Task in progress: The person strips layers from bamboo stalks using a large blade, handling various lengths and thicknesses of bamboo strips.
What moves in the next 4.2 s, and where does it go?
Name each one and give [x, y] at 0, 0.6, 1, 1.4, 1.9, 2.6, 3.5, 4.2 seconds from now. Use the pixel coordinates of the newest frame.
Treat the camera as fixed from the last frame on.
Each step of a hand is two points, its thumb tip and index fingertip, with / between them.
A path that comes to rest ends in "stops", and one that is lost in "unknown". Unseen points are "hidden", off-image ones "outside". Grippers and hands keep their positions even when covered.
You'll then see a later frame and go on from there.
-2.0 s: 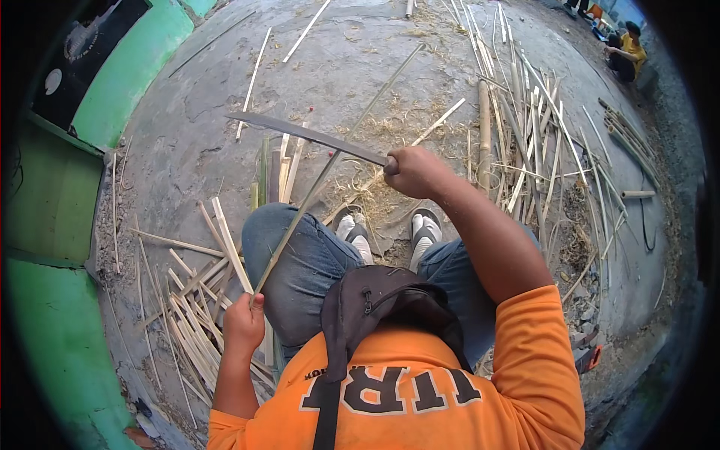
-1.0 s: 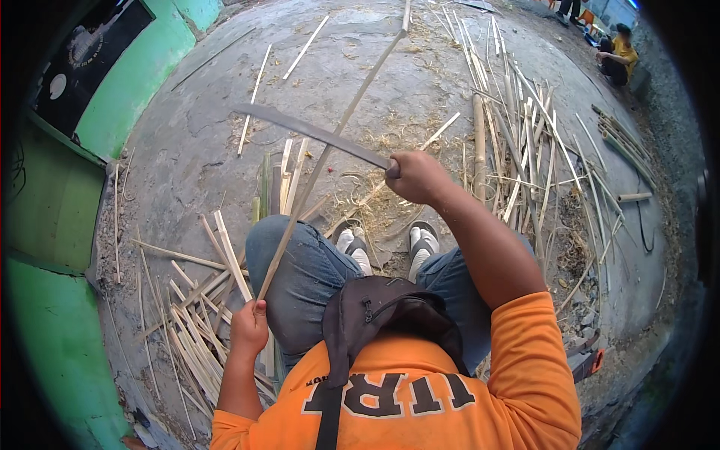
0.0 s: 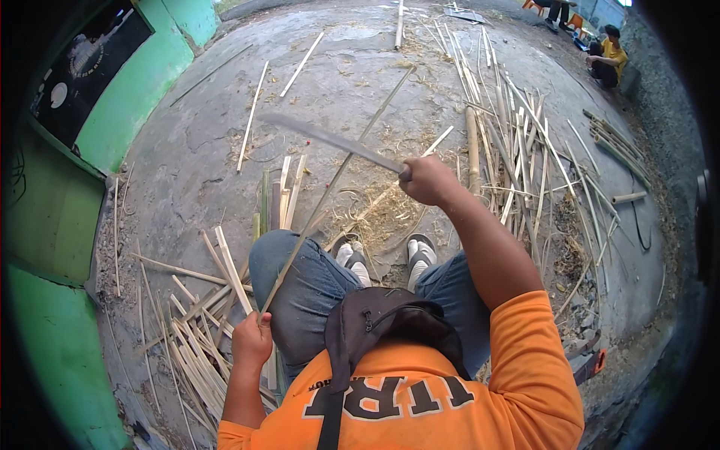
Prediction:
machete: [342, 143] [331, 168] [369, 108] [307, 226] [301, 218] [299, 191] [310, 194] [323, 144]
long green bamboo strip: [332, 183] [331, 213] [334, 187] [336, 188] [326, 227] [320, 179] [323, 172] [321, 177]
right hand: [405, 171]/[409, 175] [404, 189]/[403, 187] [419, 155]/[422, 163] [383, 204]/[386, 205] [376, 211]/[379, 209] [380, 191]/[385, 188] [379, 205]/[388, 190] [370, 186]/[385, 178]

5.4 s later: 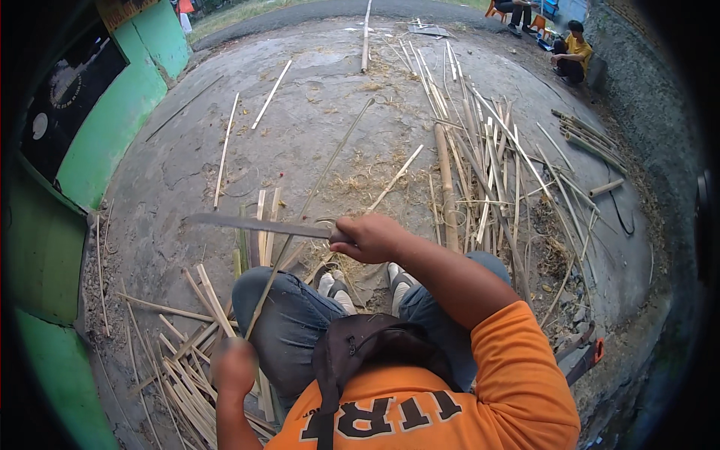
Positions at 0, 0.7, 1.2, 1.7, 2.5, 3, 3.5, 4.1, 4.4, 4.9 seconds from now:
machete: [271, 226] [270, 223] [285, 200] [316, 166] [362, 140] [347, 172] [355, 193] [337, 198] [313, 147] [273, 205]
long green bamboo strip: [300, 216] [297, 214] [297, 222] [299, 229] [279, 207] [272, 206] [272, 202] [268, 211] [279, 188] [293, 198]
left hand: [251, 341]/[244, 357] [253, 341]/[248, 357] [253, 344]/[246, 359] [252, 341]/[244, 357] [251, 349]/[250, 364] [250, 353]/[249, 367] [249, 356]/[248, 368] [249, 357]/[248, 369] [249, 357]/[249, 369] [251, 344]/[248, 360]
right hand: [338, 242]/[352, 229] [339, 240]/[351, 226] [342, 229]/[358, 216] [355, 203]/[370, 200] [534, 315]/[347, 242] [502, 422]/[406, 322] outside/[342, 313] [515, 438]/[394, 348] [343, 306]/[343, 246] [349, 228]/[351, 219]

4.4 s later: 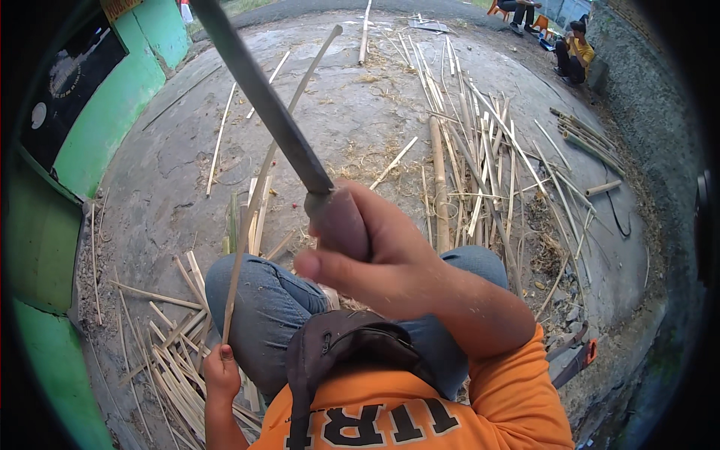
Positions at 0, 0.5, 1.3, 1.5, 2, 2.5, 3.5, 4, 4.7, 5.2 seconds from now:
machete: [279, 121] [255, 190] [234, 257] [244, 240] [249, 226] [252, 218] [249, 221] [254, 229] [273, 177] [250, 228]
long green bamboo strip: [263, 174] [277, 184] [279, 190] [273, 184] [279, 190] [285, 203] [281, 189] [284, 193] [280, 196] [281, 178]
left hand: [229, 343]/[230, 356] [231, 330]/[229, 347] [231, 321]/[230, 337] [233, 320]/[234, 335] [234, 322]/[231, 340] [232, 323]/[225, 338] [230, 321]/[228, 337] [229, 320]/[225, 335] [225, 318]/[223, 334] [227, 319]/[229, 332]
right hand: [303, 282]/[310, 223] [330, 213]/[333, 205] [313, 249]/[315, 244] [319, 233]/[323, 230] [326, 228]/[329, 224] [326, 226]/[330, 223] [322, 226]/[326, 223] [328, 230]/[331, 226] [330, 212]/[336, 212] [311, 237]/[330, 232]

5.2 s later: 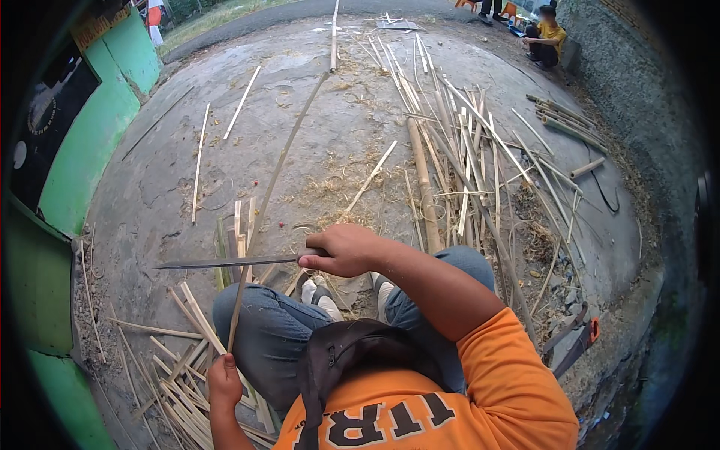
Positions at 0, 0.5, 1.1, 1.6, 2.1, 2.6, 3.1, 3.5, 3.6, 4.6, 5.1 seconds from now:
machete: [241, 261] [236, 252] [238, 251] [240, 250] [252, 227] [243, 251] [242, 254] [244, 247] [242, 255] [253, 227] [276, 182]
long green bamboo strip: [266, 202] [265, 218] [269, 216] [265, 222] [269, 236] [268, 235] [267, 233] [268, 228] [270, 229] [272, 230] [276, 231]
right hand: [303, 264]/[321, 254] [299, 260]/[317, 249] [299, 261]/[316, 248] [300, 264]/[316, 251] [301, 252]/[320, 240] [297, 264]/[315, 251] [296, 265]/[314, 252] [299, 259]/[317, 247] [300, 262]/[317, 249] [309, 245]/[326, 233] [321, 221]/[340, 216]

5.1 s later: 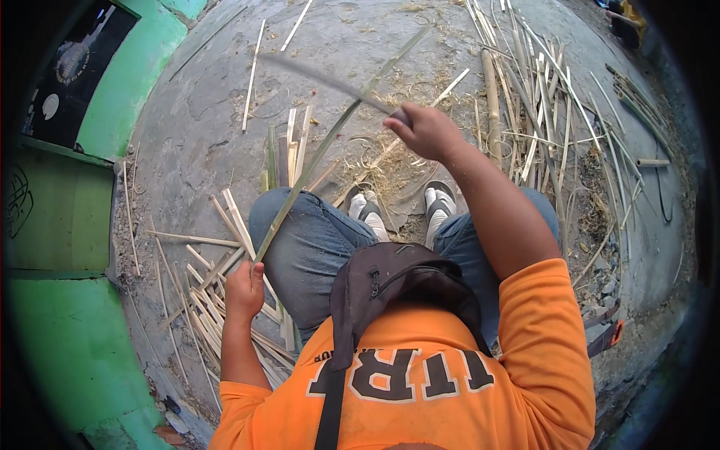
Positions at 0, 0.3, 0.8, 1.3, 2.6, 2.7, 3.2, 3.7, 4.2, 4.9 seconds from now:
machete: [335, 83] [302, 123] [303, 122] [303, 131] [384, 49] [406, 22] [376, 41] [326, 84] [449, 10] [429, 13]
long green bamboo strip: [331, 136] [331, 131] [334, 125] [324, 113] [332, 117] [342, 129] [335, 115] [337, 113] [336, 112] [288, 106]
left hand: [263, 261]/[254, 274] [261, 261]/[254, 274] [261, 261]/[256, 275] [261, 261]/[260, 275] [264, 260]/[259, 271] [265, 257]/[259, 268] [262, 258]/[258, 271] [261, 258]/[258, 270] [263, 258]/[260, 267] [242, 267]/[236, 274]
right hand: [383, 128]/[403, 127] [367, 145]/[389, 137] [372, 141]/[393, 131] [374, 140]/[396, 129] [403, 109]/[418, 104] [434, 75]/[449, 85] [420, 87]/[435, 92] [408, 106]/[427, 98] [458, 58]/[455, 79] [445, 63]/[451, 86]

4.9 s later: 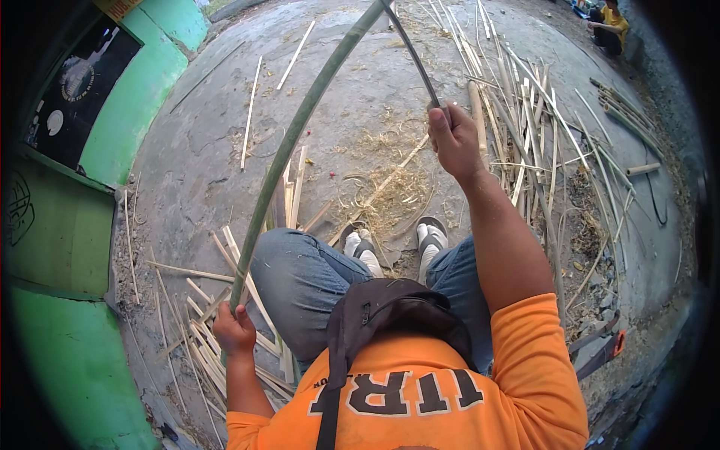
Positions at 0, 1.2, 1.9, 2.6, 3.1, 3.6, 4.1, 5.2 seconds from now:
machete: [414, 56] [304, 157] [293, 178] [276, 218] [279, 213] [292, 189] [303, 171] [290, 183]
long green bamboo strip: [286, 148] [306, 169] [304, 185] [313, 183] [322, 183] [325, 184] [324, 188] [324, 180]
left hand: [243, 301]/[237, 307] [259, 288]/[267, 312] [266, 294]/[267, 311] [271, 294]/[264, 310] stops
right hand: [430, 106]/[437, 127] [358, 192]/[378, 184] [348, 202]/[370, 193] [356, 214]/[357, 212] [363, 208]/[362, 205] [363, 198]/[366, 197] [363, 191]/[371, 191] [367, 187]/[370, 188]

